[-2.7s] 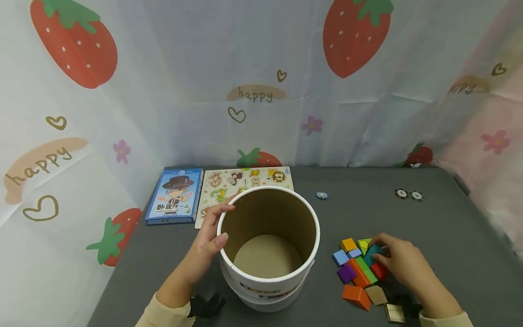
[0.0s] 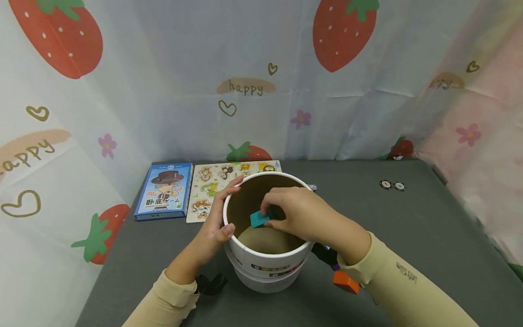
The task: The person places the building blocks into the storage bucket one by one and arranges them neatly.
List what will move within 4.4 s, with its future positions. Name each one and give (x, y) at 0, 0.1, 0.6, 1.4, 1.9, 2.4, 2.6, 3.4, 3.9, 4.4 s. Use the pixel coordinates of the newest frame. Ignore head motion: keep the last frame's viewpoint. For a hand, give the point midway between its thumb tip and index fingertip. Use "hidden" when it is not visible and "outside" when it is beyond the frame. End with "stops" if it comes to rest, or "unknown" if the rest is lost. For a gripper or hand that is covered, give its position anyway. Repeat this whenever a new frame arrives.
teal triangular block: (260, 219) (263, 228) (273, 249) stops
red rectangular block: hidden hidden hidden (377, 251) (376, 248) (347, 200) (317, 195) (282, 250) stops
right hand: (262, 216) (263, 217) (323, 197) (358, 248) (363, 245) (333, 196) (306, 194) (269, 208) (337, 240) (353, 282)

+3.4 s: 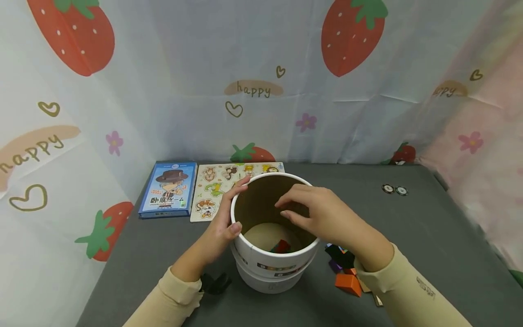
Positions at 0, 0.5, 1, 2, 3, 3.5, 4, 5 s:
pale wooden block: (378, 301) (378, 301) (383, 296) (389, 282) (291, 207) (271, 229) (253, 243) (253, 243)
dark brown block: (380, 281) (380, 281) hidden hidden hidden hidden hidden (393, 278)
right hand: (276, 208) (342, 241) (356, 284) (369, 276) (282, 208) (270, 209) (326, 198) (371, 271)

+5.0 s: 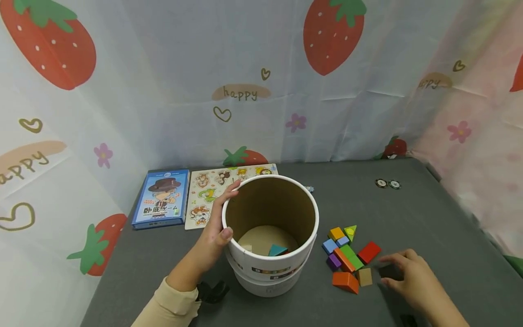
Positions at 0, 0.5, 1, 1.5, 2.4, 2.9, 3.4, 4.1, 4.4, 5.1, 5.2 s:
dark brown block: (389, 272) (392, 270) (365, 212) (283, 196) (264, 242) stops
lime green triangular block: (351, 233) (351, 233) (351, 233) (351, 233) (351, 233) (351, 233) (350, 231) (359, 222) (350, 191) (275, 207) (272, 212)
right hand: (368, 267) (378, 266) (348, 207) (277, 199) (298, 191) (332, 213) (335, 226) (344, 222) (332, 194) (266, 214) (265, 217)

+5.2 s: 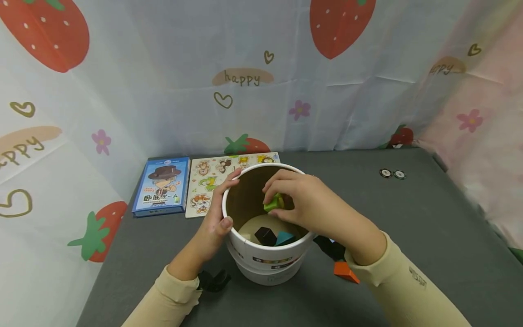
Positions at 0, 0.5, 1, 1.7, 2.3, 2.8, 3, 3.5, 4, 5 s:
orange triangular block: (345, 271) (345, 271) (345, 271) (345, 277) (336, 262) (350, 211) (340, 195) (280, 190) (266, 197) (276, 244)
right hand: (267, 209) (278, 199) (325, 207) (331, 274) (326, 256) (337, 209) (327, 196) (275, 193) (263, 198) (340, 215)

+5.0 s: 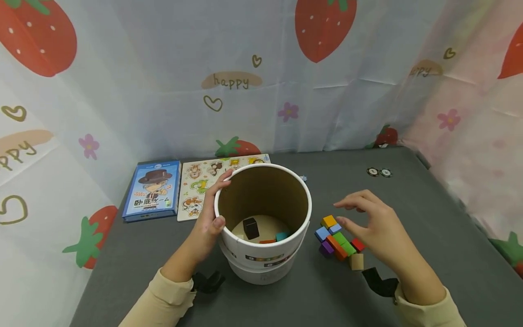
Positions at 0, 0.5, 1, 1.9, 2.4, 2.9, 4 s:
red rectangular block: (357, 244) (361, 242) (362, 242) (387, 252) (362, 213) (301, 196) (262, 198)
right hand: (329, 211) (349, 241) (350, 241) (363, 251) (343, 216) (290, 203) (253, 202)

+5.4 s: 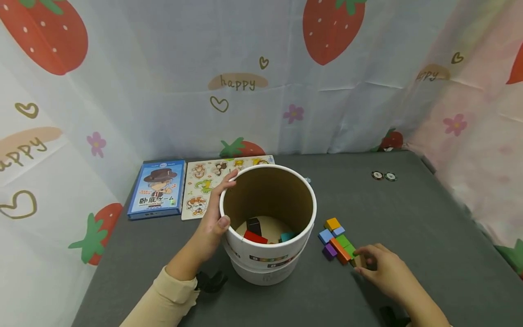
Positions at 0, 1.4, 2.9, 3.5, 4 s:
tan wooden block: (360, 262) (360, 220) (270, 239) stops
right hand: (344, 256) (338, 217) (320, 190) (316, 222) (319, 217)

